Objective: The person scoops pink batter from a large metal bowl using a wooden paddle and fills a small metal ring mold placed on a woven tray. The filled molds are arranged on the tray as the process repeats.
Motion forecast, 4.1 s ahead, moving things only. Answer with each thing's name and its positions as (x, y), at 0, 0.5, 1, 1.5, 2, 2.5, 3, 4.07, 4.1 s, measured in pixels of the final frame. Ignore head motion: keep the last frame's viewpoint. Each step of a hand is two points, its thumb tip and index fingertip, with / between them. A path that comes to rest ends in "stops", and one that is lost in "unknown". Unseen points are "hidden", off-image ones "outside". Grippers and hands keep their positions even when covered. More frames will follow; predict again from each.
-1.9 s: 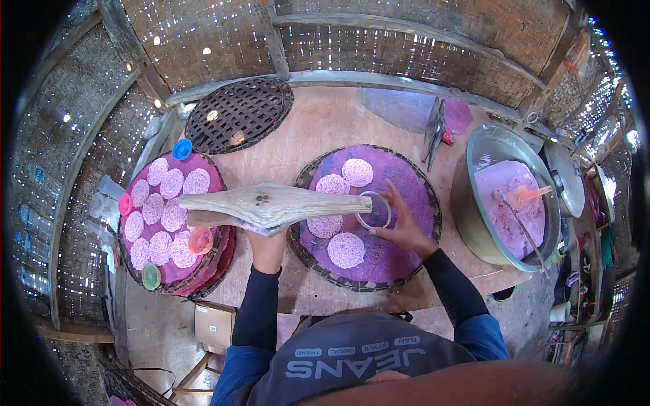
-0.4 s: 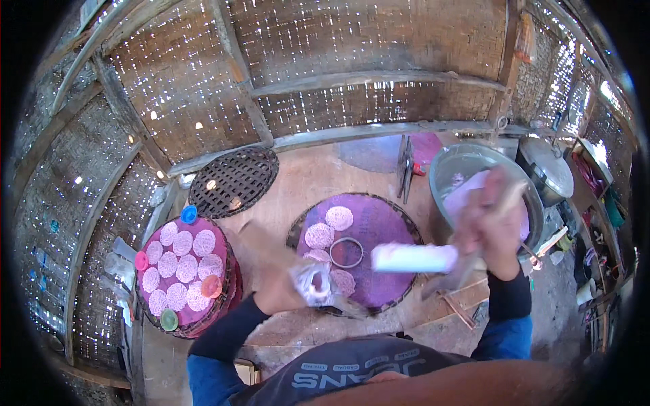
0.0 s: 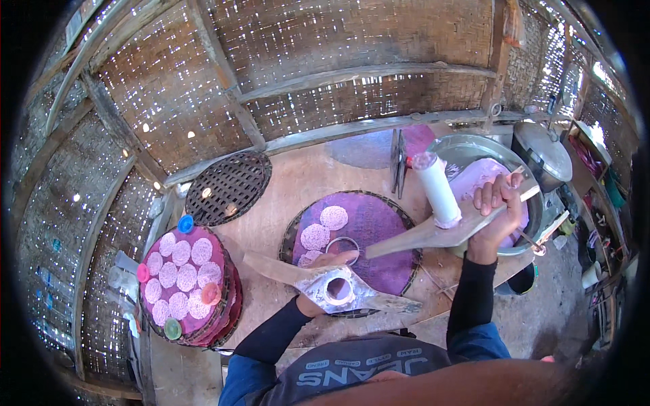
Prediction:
wooden press handle with white plunger: (450, 227) (324, 206) (307, 189) (308, 189) (322, 191) (403, 200) (368, 186) (353, 183) (363, 187)
wooden press handle with brass barrel: (336, 288) (278, 272) (284, 244) (288, 232) (320, 221) (423, 247) (395, 223) (316, 174) (312, 172)
wooden-handled batter paddle: (531, 241) (531, 241) (530, 175) (510, 175) (517, 226) (491, 204) (485, 226) (488, 210) (496, 213)
left hand: (351, 285)/(351, 260) (303, 240)/(277, 229) (286, 208)/(261, 200) (293, 202)/(270, 196) (329, 198)/(306, 190) (429, 241)/(419, 217) (403, 217)/(386, 192) (342, 174)/(336, 172) (338, 172)/(335, 170)
right hand: (506, 186)/(513, 180) (445, 219)/(449, 211) (512, 177)/(512, 178) (493, 182)/(490, 181) (499, 230)/(494, 223) (485, 204)/(483, 198) (476, 232)/(471, 217) (494, 221)/(492, 214) (493, 218)/(491, 212)

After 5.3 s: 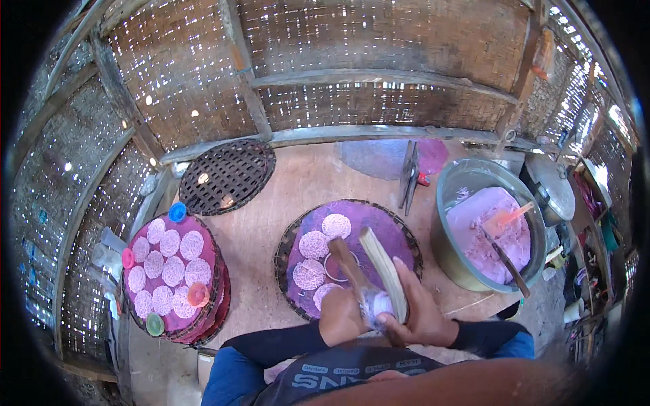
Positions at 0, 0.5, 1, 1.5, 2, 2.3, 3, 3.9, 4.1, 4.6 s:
wooden press handle with white plunger: (390, 286) (369, 219) (350, 237) (356, 245) (357, 241) (344, 244) (359, 239) (391, 228) (375, 226) (257, 248)
wooden press handle with brass barrel: (368, 299) (346, 234) (339, 250) (344, 260) (340, 250) (327, 251) (341, 245) (375, 234) (355, 228) (245, 268)
left hand: (379, 316)/(375, 293) (273, 185)/(306, 164) (289, 208)/(296, 211) (295, 216)/(301, 220) (297, 210)/(301, 218) (287, 211)/(292, 218) (299, 202)/(309, 206) (343, 260)/(342, 251) (349, 244)/(344, 222) (279, 255)/(268, 239)
right hand: (379, 319)/(397, 260) (392, 234)/(376, 259) (372, 239)/(370, 267) (375, 245)/(380, 275) (375, 245)/(396, 267) (362, 249)/(386, 274) (379, 244)/(398, 266) (403, 234)/(400, 259) (390, 234)/(384, 258) (369, 265)/(358, 241)

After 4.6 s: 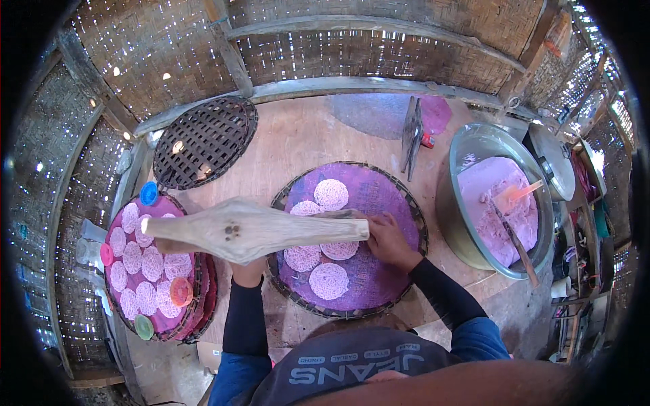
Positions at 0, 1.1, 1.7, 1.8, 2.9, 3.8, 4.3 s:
left hand: (266, 235)/(252, 218) (261, 241)/(249, 226) (258, 242)/(246, 228) (259, 242)/(246, 227) (258, 244)/(239, 229) (260, 243)/(242, 227) (254, 243)/(236, 227)
right hand: (368, 237)/(356, 211) (360, 237)/(352, 217) (370, 258)/(366, 229) (370, 255)/(369, 226) (367, 254)/(364, 229) (357, 259)/(350, 237) (358, 251)/(352, 233)

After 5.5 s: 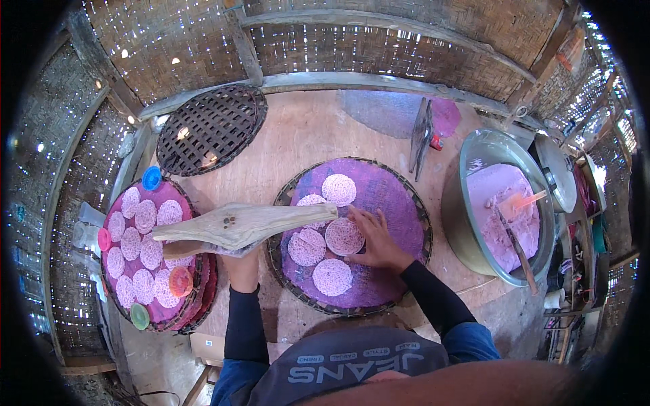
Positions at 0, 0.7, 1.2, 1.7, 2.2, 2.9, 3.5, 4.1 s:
wooden press handle with white plunger: (234, 223) (233, 219) (234, 217) (230, 227) (307, 269) (438, 352) (384, 225) (284, 183)
wooden press handle with brass barrel: (232, 250) (232, 245) (232, 243) (229, 255) (281, 297) (345, 301) (300, 308) (254, 284)
small ring mold: (344, 235) (345, 236) (345, 238) (373, 279) stops
wooden-handled batter paddle: (518, 250) (518, 250) (518, 250) (518, 250) (518, 250) (518, 250) (518, 250) (543, 205)
left hand: (260, 236)/(240, 220) (259, 233)/(237, 216) (260, 232)/(237, 214) (256, 238)/(235, 222) (340, 273)/(342, 248) (333, 318)/(345, 295) (331, 257)/(348, 236) (254, 244)/(262, 215)
right hand: (348, 261)/(353, 208) (350, 261)/(349, 210) (352, 265)/(351, 212) (375, 301)/(379, 257) (418, 247)/(406, 231) (442, 306)/(465, 262) (475, 225)/(477, 210) (531, 197)/(528, 196)

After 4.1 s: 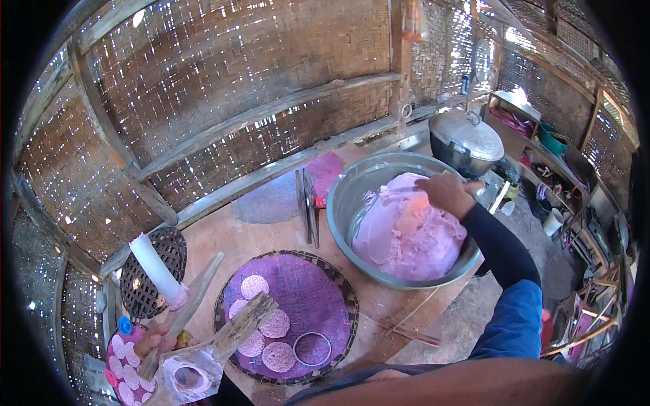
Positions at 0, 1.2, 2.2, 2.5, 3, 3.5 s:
wooden press handle with white plunger: (182, 307) (193, 312) (178, 335) (180, 344) (186, 343) (213, 288)
wooden press handle with brass barrel: (192, 374) (198, 365) (185, 382) (194, 391) (197, 389) (237, 306)
wooden-handled batter paddle: (442, 189) (400, 217) (390, 205) (378, 213) (398, 190) (391, 219)
left hand: (180, 349)/(179, 330) (178, 359)/(172, 339) (189, 359)/(170, 353) (190, 367)/(171, 361) (194, 364)/(175, 358) (252, 297)/(237, 291)
right hand: (428, 189)/(426, 190) (392, 229)/(383, 230) (379, 209)/(381, 210) (369, 216)/(372, 217) (386, 189)/(387, 192) (404, 222)/(395, 213)

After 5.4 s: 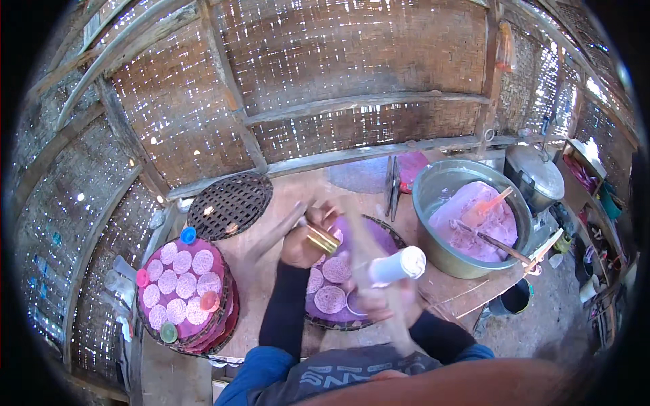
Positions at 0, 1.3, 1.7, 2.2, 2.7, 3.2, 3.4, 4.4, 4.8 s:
wooden press handle with white plunger: (372, 272) (392, 259) (449, 237) (422, 241) (342, 258) (317, 262) (317, 265) (330, 270) (315, 271)
wooden press handle with brass barrel: (292, 223) (361, 265) (421, 234) (398, 241) (316, 270) (306, 282) (307, 283) (321, 287) (303, 284)
small ring mold: (361, 302) (361, 302) (361, 302) (333, 305) (316, 298) stops
left hand: (309, 230)/(315, 222) (363, 285)/(354, 268) (394, 318)/(390, 310) (351, 335)/(351, 328) (256, 238)/(266, 220) (237, 249)/(256, 241) (245, 252)/(258, 249) (263, 259)/(270, 259) (249, 256)/(255, 260)
right hand: (405, 248)/(354, 262) (408, 291)/(384, 291) (446, 274)/(429, 267) (425, 277)/(412, 270) (362, 282)/(349, 279) (337, 258)/(336, 287) (337, 261)/(339, 289) (345, 265)/(366, 288) (328, 270)/(359, 287)

